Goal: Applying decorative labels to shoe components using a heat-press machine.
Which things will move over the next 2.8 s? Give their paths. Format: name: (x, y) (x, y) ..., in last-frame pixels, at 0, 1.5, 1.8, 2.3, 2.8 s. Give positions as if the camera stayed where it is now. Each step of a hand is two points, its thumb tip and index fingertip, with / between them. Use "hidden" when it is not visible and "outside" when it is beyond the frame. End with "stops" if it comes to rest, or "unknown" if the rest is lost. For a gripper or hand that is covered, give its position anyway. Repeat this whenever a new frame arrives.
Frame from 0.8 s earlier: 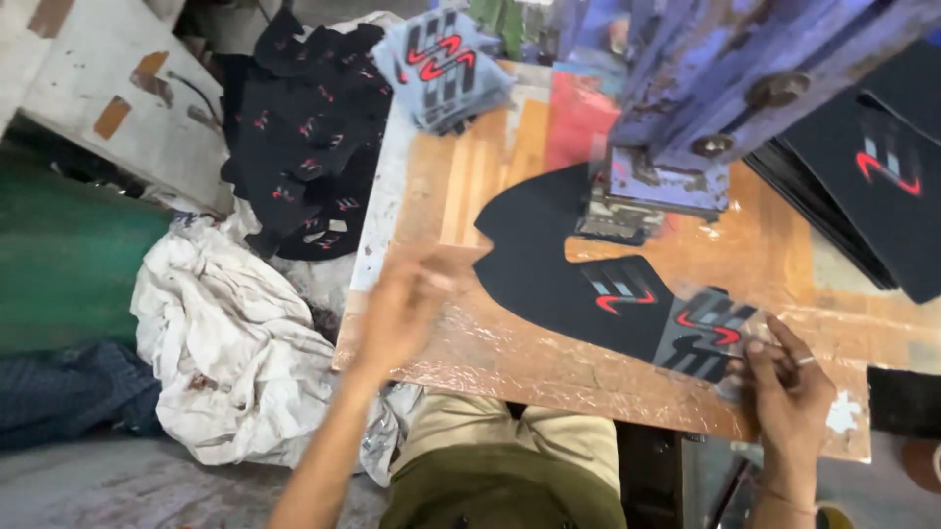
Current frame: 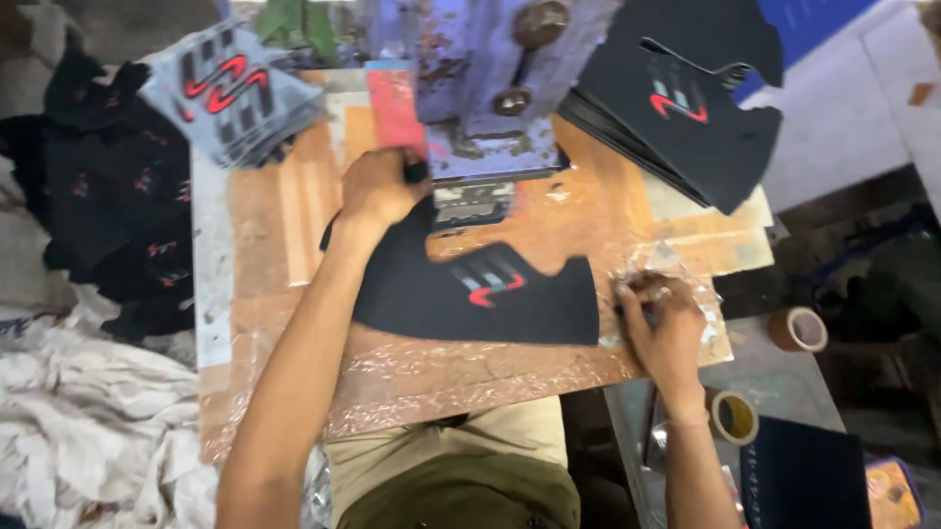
black shoe upper with red logo: (419, 294) (234, 426) stops
black shoe upper with red logo: (679, 96) (440, 359) (420, 284) (440, 295) (425, 302)
clear label sheet with red and grey logo: (647, 301) (659, 306) (659, 306) (659, 306) (477, 297)
left hand: (435, 181)/(416, 167) (462, 292)/(427, 224) (445, 221)/(410, 154) (448, 260)/(425, 213) (454, 292)/(430, 232)
right hand: (624, 288)/(635, 291) (520, 300)/(525, 243) (510, 233)/(526, 185) (631, 319)/(692, 294) (534, 292)/(520, 270)

